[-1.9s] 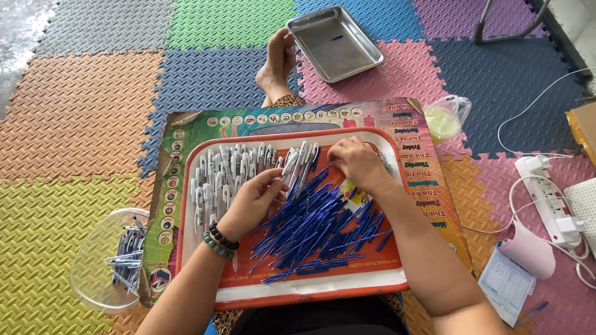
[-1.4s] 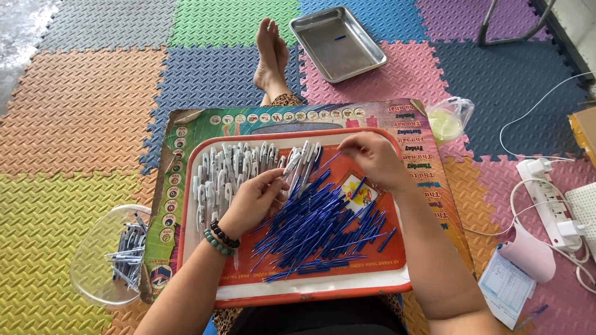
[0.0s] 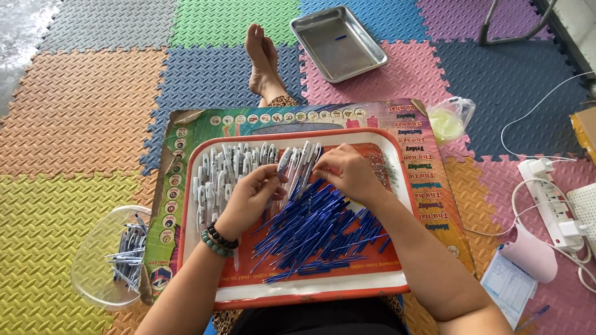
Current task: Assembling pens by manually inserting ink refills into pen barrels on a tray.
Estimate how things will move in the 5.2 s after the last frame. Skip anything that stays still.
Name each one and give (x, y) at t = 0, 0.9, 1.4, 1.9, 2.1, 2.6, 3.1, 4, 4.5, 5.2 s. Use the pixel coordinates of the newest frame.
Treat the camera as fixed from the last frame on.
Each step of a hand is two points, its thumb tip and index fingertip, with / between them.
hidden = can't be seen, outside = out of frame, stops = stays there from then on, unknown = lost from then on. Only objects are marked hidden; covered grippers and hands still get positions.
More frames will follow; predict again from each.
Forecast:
clear pen barrel with white clip: (278, 175) (287, 177) (289, 179) (291, 179) (291, 179) (291, 180) (290, 179) (292, 182) (294, 183) (121, 261)
left hand: (276, 179)/(284, 169) (283, 186)/(291, 174) (282, 190)/(292, 177) (282, 189)/(291, 177) (282, 189)/(290, 179) (280, 191)/(290, 181) (281, 190)/(289, 178) (281, 191)/(290, 183) (282, 190)/(293, 184) (117, 268)/(112, 255)
right hand: (313, 173)/(315, 169) (330, 154)/(326, 150) (329, 157)/(326, 152) (325, 153)/(324, 149) (325, 155)/(324, 151) (323, 160)/(319, 158) (324, 159)/(320, 156) (312, 170)/(313, 176) (316, 172)/(313, 169) (312, 209)/(311, 205)

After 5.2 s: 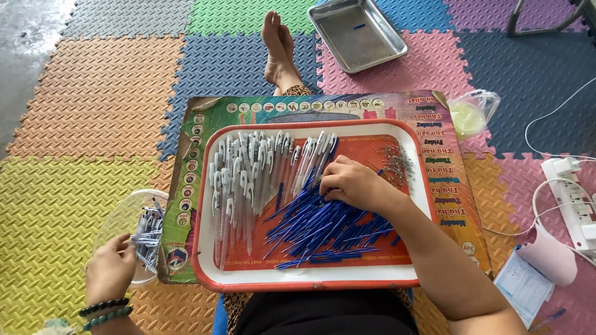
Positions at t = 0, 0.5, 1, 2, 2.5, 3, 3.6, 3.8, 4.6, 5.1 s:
clear pen barrel with white clip: hidden hidden (300, 157) (303, 166) (303, 167) (303, 167) (305, 171) (311, 176) (295, 162) (302, 168)
blue ink refill: hidden hidden hidden hidden (336, 176) (348, 139) (343, 147) (335, 157) hidden hidden
left hand: (135, 247)/(130, 235) (309, 163)/(308, 159) (306, 175)/(309, 166) (300, 178)/(306, 163) (296, 178)/(304, 165) (296, 179)/(303, 164) (296, 181)/(304, 166) (303, 186)/(311, 171) (295, 170)/(298, 154) (298, 178)/(304, 162)
right hand: (324, 199)/(323, 195) (337, 162)/(338, 156) (343, 148)/(342, 143) (339, 151)/(336, 146) (344, 171)/(347, 161) (368, 129)/(370, 132) (361, 133)/(364, 135) (341, 143)/(343, 140) (343, 159)/(342, 158) (345, 147)/(341, 145)

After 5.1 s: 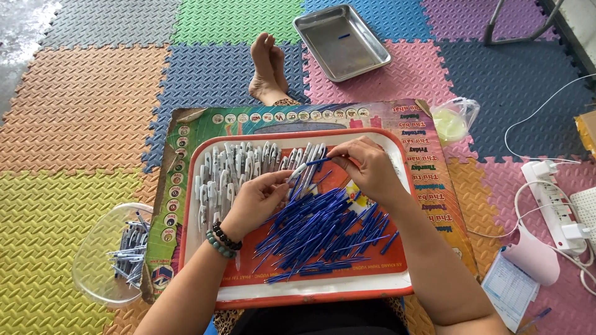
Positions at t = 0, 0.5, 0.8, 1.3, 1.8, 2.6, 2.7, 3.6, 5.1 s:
clear pen barrel with white clip: (291, 179) (295, 181) (297, 183) (296, 182) (295, 183) (131, 228) hidden hidden hidden
left hand: (286, 189)/(293, 173) (286, 192)/(294, 176) (288, 192)/(297, 178) (287, 191)/(295, 181) (288, 191)/(295, 182) (128, 240)/(129, 230) (128, 239)/(117, 225) (298, 175)/(283, 174) (299, 190)/(303, 176)
right hand: (333, 158)/(329, 155) (330, 159)/(327, 153) (329, 160)/(326, 156) (321, 169)/(315, 166) (316, 172)/(312, 171) (313, 194)/(313, 192) (312, 199)/(311, 196) (337, 165)/(337, 159) (322, 171)/(317, 167)

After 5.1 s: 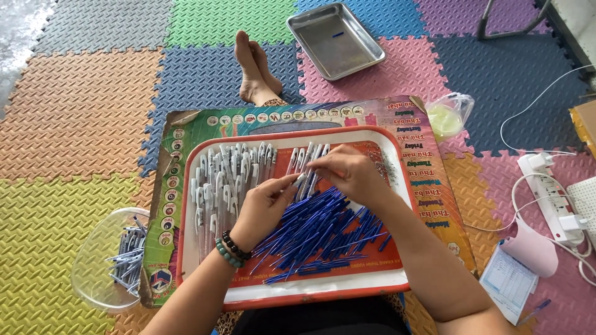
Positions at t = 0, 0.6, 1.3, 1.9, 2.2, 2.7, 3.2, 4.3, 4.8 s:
blue ink refill: hidden (317, 181) (328, 156) hidden hidden hidden hidden hidden hidden
left hand: (294, 191)/(298, 176) (290, 192)/(291, 173) (295, 197)/(294, 178) (294, 196)/(295, 177) (291, 194)/(292, 171) (292, 193)/(292, 178) (292, 195)/(295, 180) (293, 192)/(297, 178) (286, 195)/(292, 188)
right hand: (316, 172)/(311, 167) (324, 174)/(327, 172) (345, 137)/(353, 131) (328, 158)/(322, 155) (326, 164)/(326, 161) (321, 163)/(318, 161) (316, 169)/(314, 167) (313, 176)/(311, 170) (321, 161)/(316, 161)

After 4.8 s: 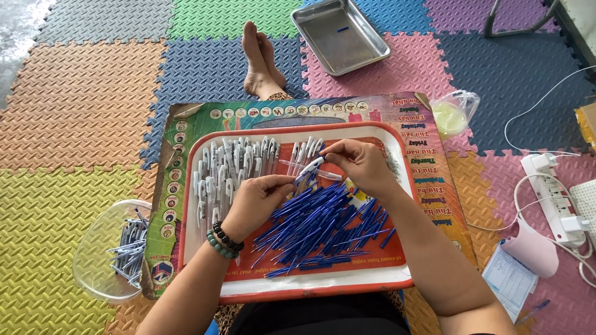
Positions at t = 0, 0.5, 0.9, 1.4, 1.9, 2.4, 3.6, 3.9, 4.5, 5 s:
left hand: (290, 189)/(295, 182) (290, 190)/(295, 182) (291, 189)/(295, 180) (293, 191)/(296, 183) (294, 194)/(298, 184) (296, 195)/(299, 187) (269, 175)/(278, 167) (306, 171)/(313, 168) (293, 189)/(299, 178) (296, 194)/(303, 183)
right hand: (326, 155)/(321, 155) (325, 157)/(319, 160) (323, 157)/(323, 167) (324, 155)/(327, 167) (324, 151)/(335, 173) (324, 150)/(336, 177) (360, 151)/(360, 147) (355, 141)/(356, 135) (338, 150)/(336, 146) (340, 152)/(340, 147)

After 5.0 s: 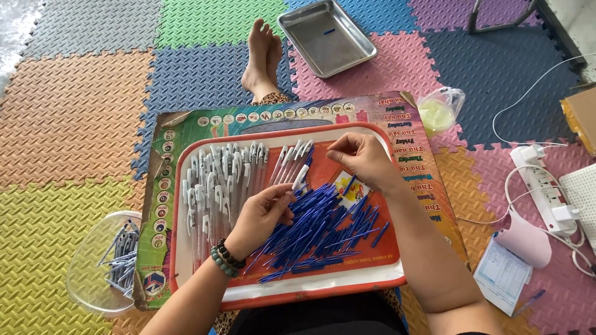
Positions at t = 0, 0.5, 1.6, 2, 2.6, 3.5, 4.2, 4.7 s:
clear pen barrel with white clip: (295, 185) (292, 186) (285, 188) (289, 184) (281, 181) (281, 182) (280, 183) (290, 189)
blue ink refill: hidden hidden hidden hidden hidden (308, 181) (314, 160) (310, 166)
left hand: (285, 197)/(291, 186) (284, 198)/(290, 188) (282, 187)/(285, 185) (286, 189)/(298, 181) (277, 186)/(287, 177) (278, 188)/(281, 180) (277, 188)/(281, 180) (287, 197)/(291, 187)
right hand: (326, 154)/(327, 149) (317, 160)/(318, 156) (291, 189)/(289, 182) (304, 164)/(306, 157) (304, 163)/(306, 160) (323, 180)/(328, 171) (326, 155)/(324, 153) (320, 155)/(314, 155)

